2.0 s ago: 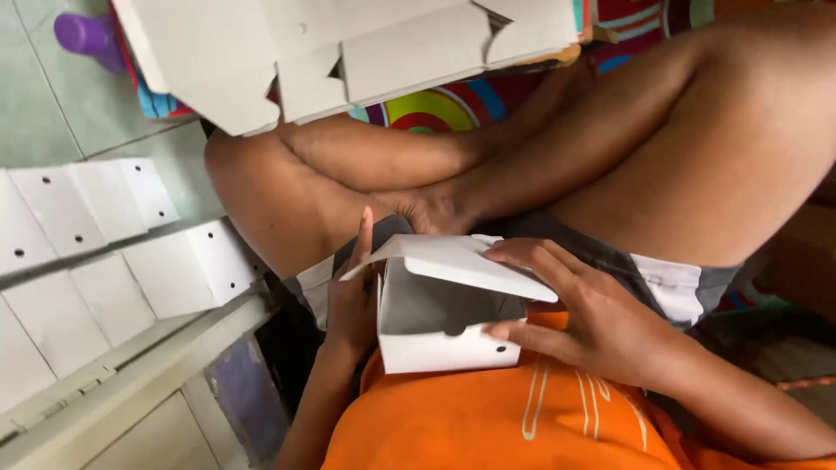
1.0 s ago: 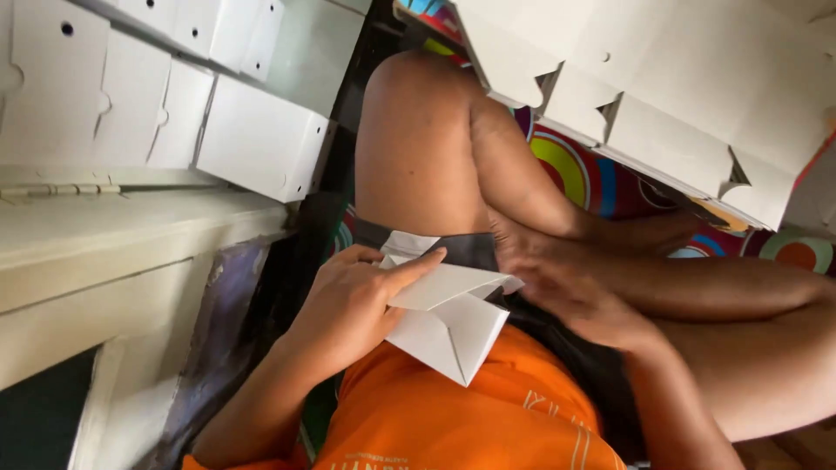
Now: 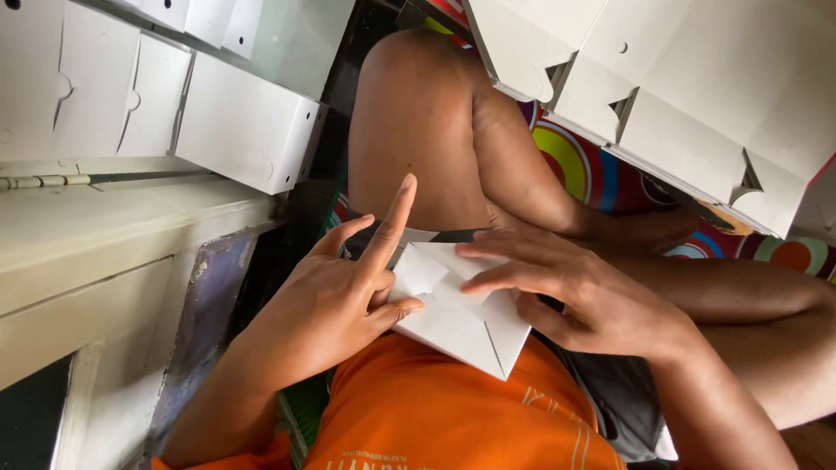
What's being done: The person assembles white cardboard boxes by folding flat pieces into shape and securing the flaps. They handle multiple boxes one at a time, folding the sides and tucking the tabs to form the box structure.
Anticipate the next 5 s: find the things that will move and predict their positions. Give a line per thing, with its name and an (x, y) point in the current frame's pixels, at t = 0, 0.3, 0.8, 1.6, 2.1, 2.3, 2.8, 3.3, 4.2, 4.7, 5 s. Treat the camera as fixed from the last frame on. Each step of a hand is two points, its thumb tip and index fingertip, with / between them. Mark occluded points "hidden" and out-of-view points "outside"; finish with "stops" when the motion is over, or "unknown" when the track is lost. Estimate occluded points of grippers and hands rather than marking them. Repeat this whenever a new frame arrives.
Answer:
white cardboard box: (457, 307) (449, 301) (451, 306) (458, 306) (451, 322) (452, 315) (440, 330) (443, 338) (434, 328) (476, 327) (467, 321)
left hand: (416, 304)/(416, 189) (408, 298)/(405, 192) (413, 307)/(411, 201) (417, 311)/(421, 199) (421, 323)/(425, 211) (416, 319)/(425, 208) (403, 349)/(417, 230) (410, 386)/(428, 264) (399, 387)/(415, 266) (383, 357)/(437, 263) (386, 371)/(433, 275)
right hand: (511, 295)/(465, 291) (497, 291)/(452, 293) (495, 294)/(451, 301) (498, 296)/(458, 300) (501, 350)/(455, 320) (523, 349)/(472, 308) (516, 344)/(454, 335) (497, 381)/(453, 321) (486, 308)/(444, 279) (511, 327)/(493, 294) (495, 335)/(483, 298)

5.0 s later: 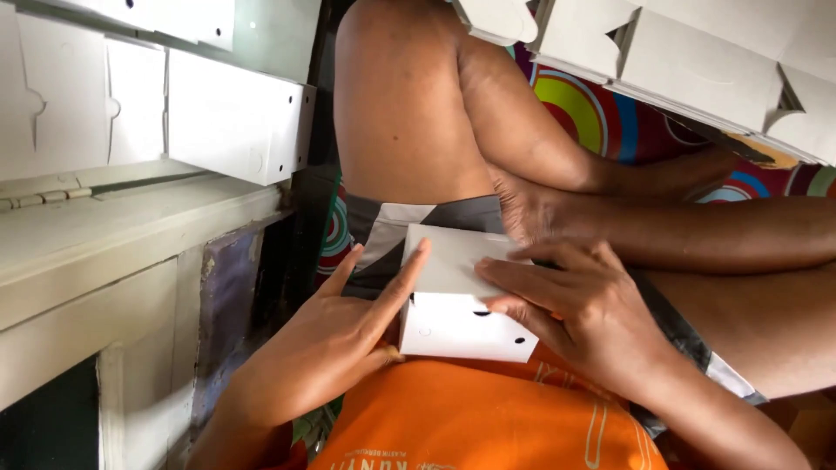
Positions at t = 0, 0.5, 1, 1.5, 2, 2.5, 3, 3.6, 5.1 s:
white cardboard box: (470, 294) (465, 291) (470, 281) (474, 282) (476, 282) (465, 285) (483, 287) (482, 289) outside
left hand: (394, 350)/(427, 248) (381, 339)/(426, 247) (416, 358)/(422, 237) (432, 330)/(413, 222) (439, 338)/(419, 223) (439, 350)/(430, 242) (445, 360)/(460, 260) (438, 360)/(479, 288) (383, 282)/(405, 231)
right hand: (501, 305)/(484, 267) (457, 311)/(411, 228) (458, 275)/(411, 233) (448, 281)/(413, 238) (449, 271)/(405, 242) (460, 339)/(401, 288) (525, 254)/(510, 215) (517, 311)/(521, 228) outside

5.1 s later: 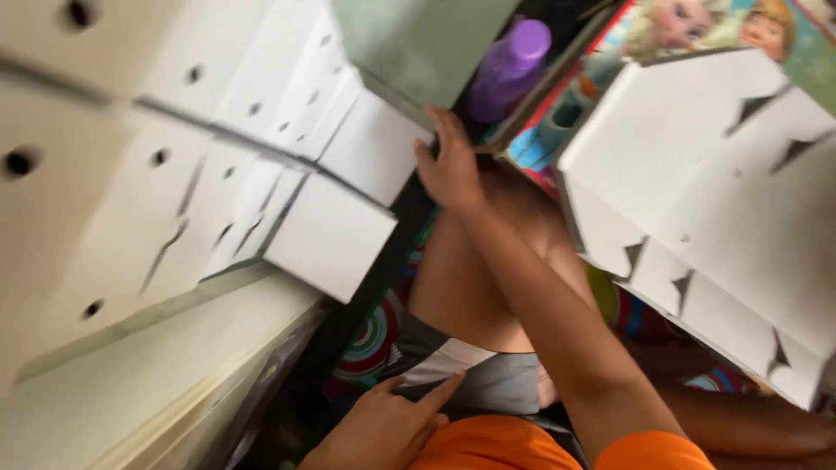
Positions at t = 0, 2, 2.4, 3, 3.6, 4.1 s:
white die-cut cardboard box blank: (712, 222) (703, 210) (718, 216) (684, 219) (705, 210) (695, 208)
right hand: (414, 141)/(420, 108) (756, 290)/(745, 262) (780, 334)/(765, 303) (760, 332)/(741, 300) (780, 329)/(764, 340) (772, 328)/(747, 317)

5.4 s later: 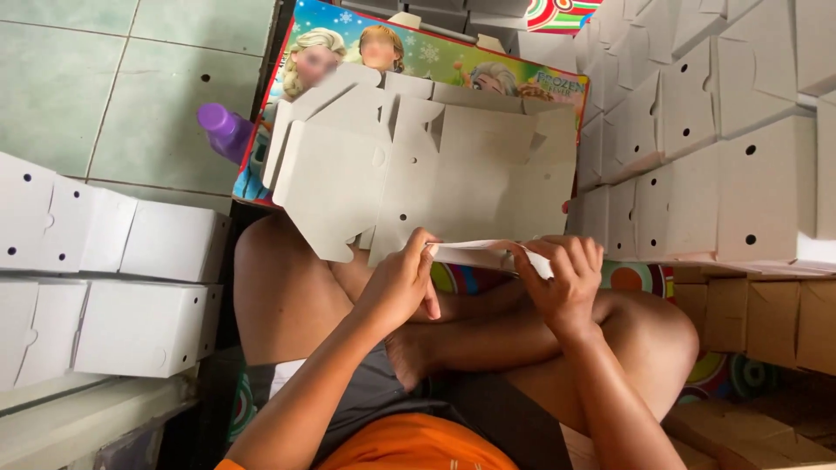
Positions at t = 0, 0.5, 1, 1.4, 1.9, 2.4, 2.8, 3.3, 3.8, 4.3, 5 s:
white die-cut cardboard box blank: (428, 180) (419, 176) (421, 176) (417, 176) (526, 115) (392, 175) (423, 178) (458, 244) (445, 241) (448, 254) (457, 258)
left hand: (433, 254)/(443, 254) (433, 258)/(442, 260) (436, 253)/(439, 256) (439, 254)/(444, 255) (431, 328)/(421, 276) (403, 363)/(388, 307) (375, 324)/(356, 272) (379, 318)/(368, 264) (404, 319)/(401, 317) (390, 315)/(381, 260) (395, 327)/(406, 265)
right hand: (516, 248)/(528, 247) (499, 248)/(494, 248) (487, 245)/(498, 246) (490, 247)/(481, 238) (558, 231)/(580, 203) (426, 234)/(403, 197) (430, 247)/(419, 243) (422, 251)/(410, 217) (339, 288)/(350, 254) (406, 216)/(394, 204) (416, 216)/(420, 202)

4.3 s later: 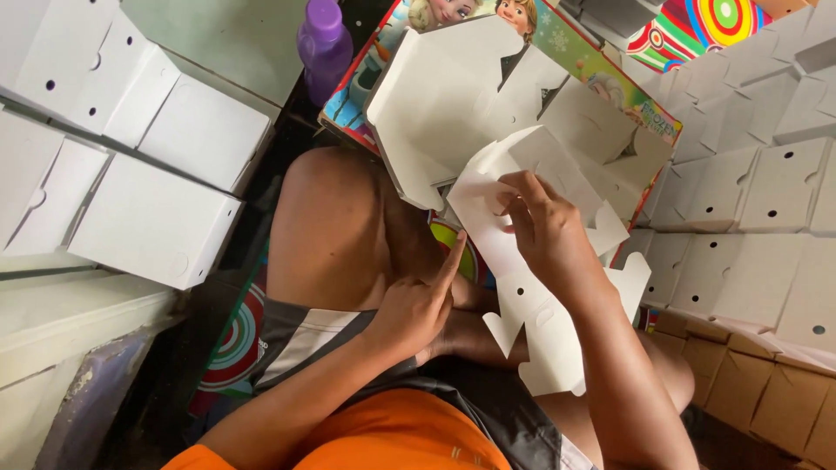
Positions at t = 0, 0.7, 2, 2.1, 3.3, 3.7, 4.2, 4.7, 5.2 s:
white die-cut cardboard box blank: (542, 255) (547, 261) (530, 193) (531, 192) (568, 223) (582, 227) (569, 226) (585, 197) (563, 179)
left hand: (443, 292)/(463, 237) (437, 304)/(477, 248) (456, 281)/(464, 223) (456, 283)/(463, 223) (452, 279)/(491, 241) (474, 261)/(488, 253) (473, 258)/(481, 256) (472, 263)/(472, 261) (478, 267)/(474, 268)
right hand: (510, 202)/(501, 186) (518, 206)/(524, 192) (483, 194)/(493, 200) (488, 201)/(496, 207) (532, 257)/(523, 250) (608, 289)/(604, 265) (579, 324)/(581, 302) (544, 267)/(539, 263) (545, 253)/(522, 245)

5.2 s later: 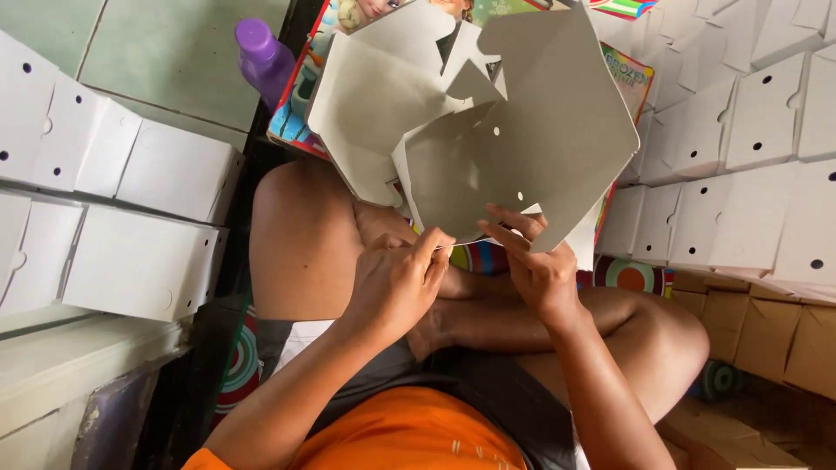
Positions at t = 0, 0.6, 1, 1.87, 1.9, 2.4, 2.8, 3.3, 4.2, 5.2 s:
white die-cut cardboard box blank: (512, 150) (527, 149) (509, 135) (429, 319) (420, 312) (377, 369) (385, 356) (396, 342) (420, 340) (437, 352)
left hand: (444, 254)/(439, 256) (453, 255)/(466, 210) (390, 253)/(386, 196) (318, 291)/(278, 244) (308, 294)/(269, 246) (318, 326)/(347, 315) (345, 331)/(367, 312) (359, 323)/(385, 310) (398, 334)/(428, 316) (405, 360)/(422, 329)
right hand: (510, 229)/(483, 224) (533, 241)/(515, 238) (579, 170)/(578, 133) (494, 384)/(475, 336) (475, 377)/(457, 334) (406, 402)/(396, 397) (406, 429)/(395, 396) (409, 368)/(410, 365) (435, 380)/(432, 369) (448, 413)/(441, 412)

